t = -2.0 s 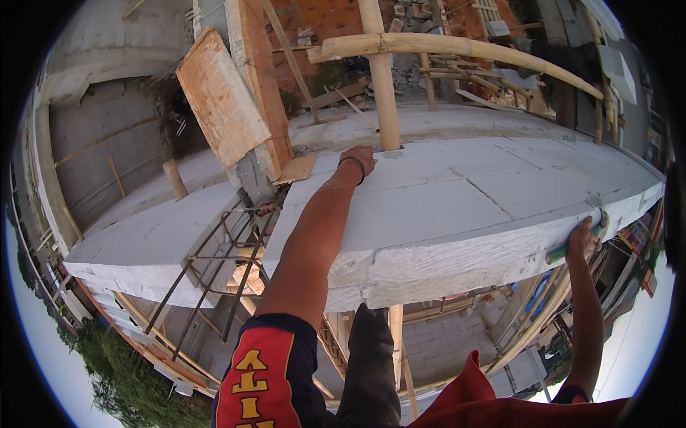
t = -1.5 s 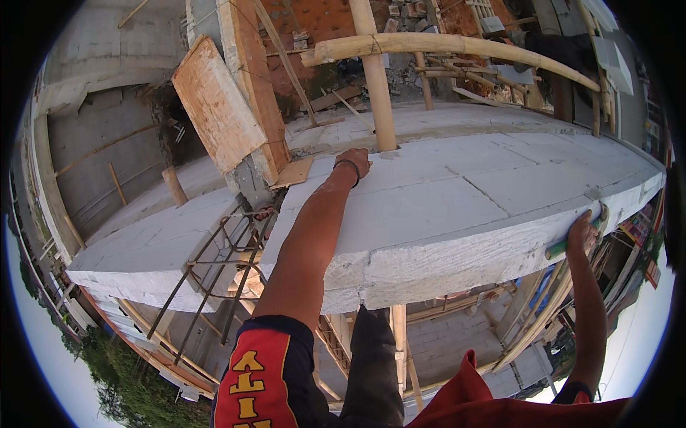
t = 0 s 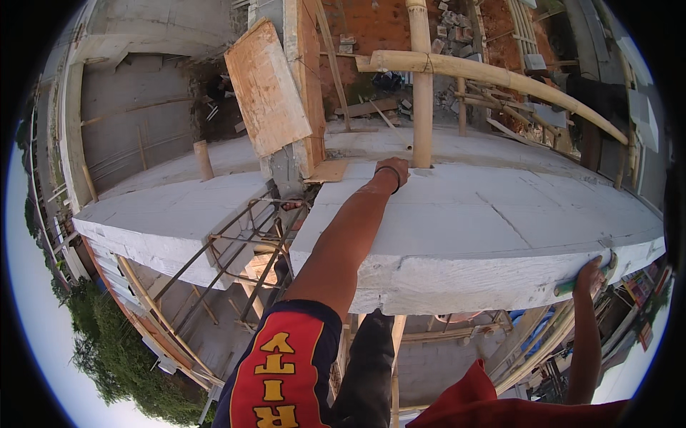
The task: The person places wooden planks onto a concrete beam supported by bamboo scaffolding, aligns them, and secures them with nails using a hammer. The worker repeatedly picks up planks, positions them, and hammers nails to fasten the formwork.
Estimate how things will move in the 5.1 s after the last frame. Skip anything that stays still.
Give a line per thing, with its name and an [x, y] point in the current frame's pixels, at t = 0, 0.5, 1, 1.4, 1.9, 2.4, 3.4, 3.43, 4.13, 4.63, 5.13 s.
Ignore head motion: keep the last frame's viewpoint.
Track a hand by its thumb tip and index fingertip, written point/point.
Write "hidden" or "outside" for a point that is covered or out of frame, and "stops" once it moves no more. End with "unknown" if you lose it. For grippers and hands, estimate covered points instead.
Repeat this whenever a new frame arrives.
long white PVC pipe: [383, 116] [383, 116] [383, 116] [383, 116] [383, 116] [383, 116] [383, 116] [383, 116] [383, 116] [424, 147] [390, 113]
left hand: [408, 176]/[401, 169] [403, 174]/[397, 168] [396, 139]/[391, 106] [394, 145]/[390, 115] [387, 140]/[376, 110] [383, 150]/[377, 145] [377, 147]/[370, 128] [379, 147]/[371, 127] [409, 156]/[399, 147] [416, 174]/[408, 169] [382, 156]/[381, 156]
right hand: [600, 254]/[601, 279] [599, 256]/[602, 283] [599, 256]/[603, 283] [601, 256]/[602, 283] [600, 257]/[602, 284] [597, 257]/[599, 283] [596, 260]/[599, 284] [596, 260]/[599, 285] [601, 269]/[601, 290] [601, 271]/[598, 286] [596, 259]/[596, 285]

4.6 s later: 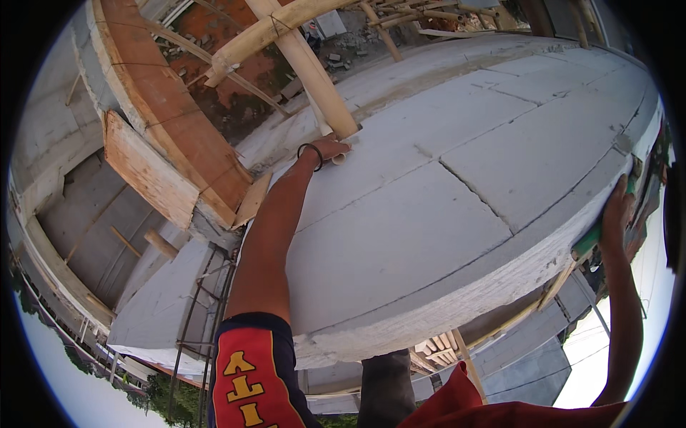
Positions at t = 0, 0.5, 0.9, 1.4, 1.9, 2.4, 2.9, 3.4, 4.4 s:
long white PVC pipe: [323, 123] [233, 126] [166, 213] [92, 416] hidden hidden hidden hidden hidden
left hand: [345, 147]/[336, 143] [295, 152]/[294, 152] [280, 182]/[279, 180] [267, 226]/[266, 215] outside unknown
right hand: [623, 178]/[623, 190] [611, 159]/[619, 187] [600, 146]/[615, 173] [486, 325]/[534, 287] [233, 407]/[196, 405] unknown

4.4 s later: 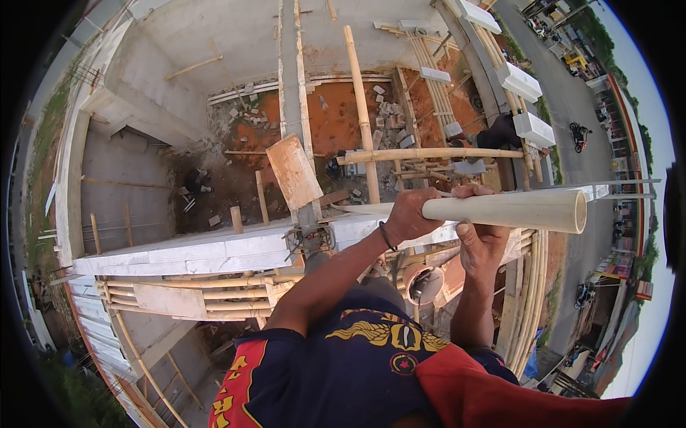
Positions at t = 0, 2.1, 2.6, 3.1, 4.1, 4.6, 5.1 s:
long white PVC pipe: [450, 209] [489, 129] [545, 115] [534, 110] [477, 60] [450, 42] [235, 27]
left hand: [443, 217]/[441, 204] [445, 160]/[430, 125] [599, 56]/[582, 58] unknown
right hand: [457, 226]/[478, 190] [644, 98]/[610, 63] [507, 159]/[501, 99] [516, 134]/[525, 107] [510, 152]/[497, 96] [384, 195]/[396, 152] [366, 187]/[381, 174]

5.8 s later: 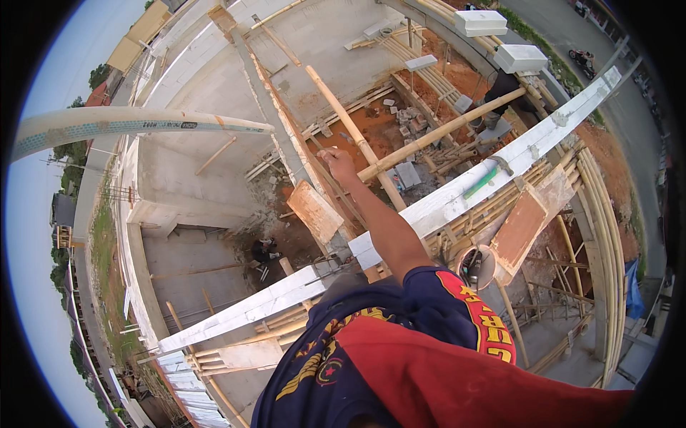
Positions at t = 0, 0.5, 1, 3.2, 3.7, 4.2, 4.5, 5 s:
long white PVC pipe: [134, 121] [117, 47] outside hidden [499, 418] [474, 396] [456, 392] [440, 374]
small pale wooden plank: [334, 177] [425, 164] hidden [567, 343] [500, 355] [468, 357] [443, 357] [456, 324]
thin dark tie wire: hidden [459, 144] hidden hidden [554, 381] [471, 370] [452, 363] [463, 332]
left hand: [262, 293]/[261, 294] [151, 111]/[149, 112] unknown
right hand: [325, 151]/[321, 151] [489, 30]/[462, 25] unknown

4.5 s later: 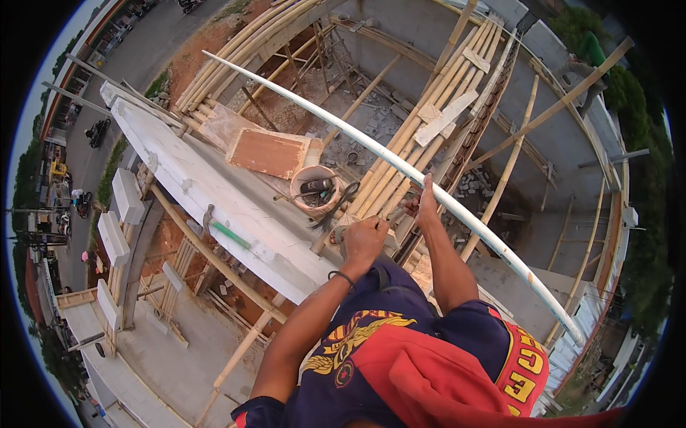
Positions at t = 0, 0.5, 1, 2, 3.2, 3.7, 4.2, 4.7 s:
long white PVC pipe: [424, 182] [424, 185] [317, 134] [211, 209] stops
small pale wooden plank: [394, 214] [356, 218] [321, 221] [224, 287] [237, 399] [257, 384] [262, 373] [287, 374]
thin dark tie wire: [390, 212] [336, 250] [278, 247] [247, 421] [268, 402] [276, 380] [280, 365] hidden
left hand: [383, 220]/[376, 228] [329, 259]/[322, 275] [262, 268]/[267, 289] outside [263, 409]/[265, 398] [275, 377]/[272, 378] [279, 367]/[281, 362] [285, 363]/[294, 361]
right hand: [430, 176]/[410, 185] [470, 213]/[459, 219] [380, 194]/[381, 195] [244, 272]/[228, 272] [257, 374]/[249, 393] [272, 359]/[264, 375] [270, 352]/[264, 363] [288, 352]/[278, 367]

